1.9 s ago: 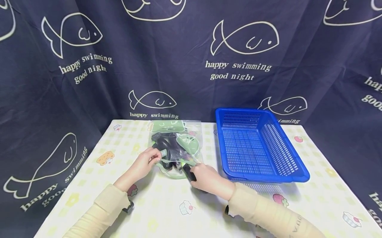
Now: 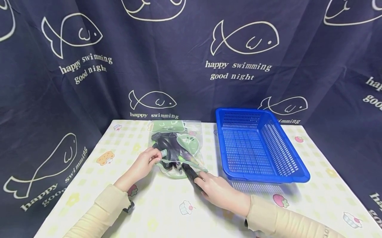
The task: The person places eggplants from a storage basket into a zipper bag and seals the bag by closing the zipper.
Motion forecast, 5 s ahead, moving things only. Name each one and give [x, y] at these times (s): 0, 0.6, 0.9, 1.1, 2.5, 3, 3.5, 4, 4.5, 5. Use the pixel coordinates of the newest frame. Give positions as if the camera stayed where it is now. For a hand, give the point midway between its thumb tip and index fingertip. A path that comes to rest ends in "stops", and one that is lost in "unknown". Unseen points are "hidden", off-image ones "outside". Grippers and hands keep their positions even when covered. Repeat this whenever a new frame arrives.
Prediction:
dark purple eggplant: [192, 175] [191, 174] [190, 173] [189, 172] [184, 162] [183, 161] [183, 161] [182, 159] [179, 155] [177, 152]
right hand: [203, 188] [202, 184] [200, 182] [200, 180] [194, 173] [196, 175] [197, 175] [195, 172] [193, 168] [191, 163]

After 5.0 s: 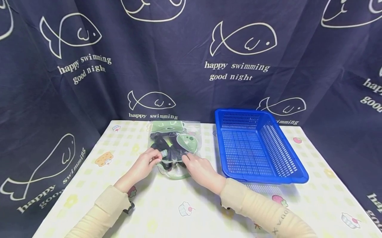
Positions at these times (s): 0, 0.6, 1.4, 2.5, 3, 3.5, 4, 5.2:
left hand: [164, 161] [163, 163] [149, 173] [142, 173] stops
right hand: [191, 164] [190, 163] [188, 171] [168, 174] [153, 176] [147, 171] [146, 169] [154, 172]

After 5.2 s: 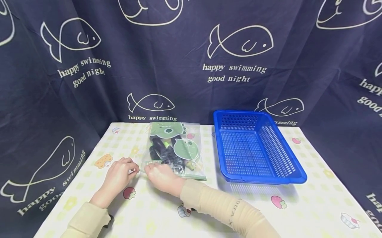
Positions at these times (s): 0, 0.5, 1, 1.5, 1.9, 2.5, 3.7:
left hand: [140, 173] [140, 173] [139, 173] [152, 177] stops
right hand: [153, 173] [159, 175] [167, 176] [166, 175] [167, 176] [175, 176] [192, 178]

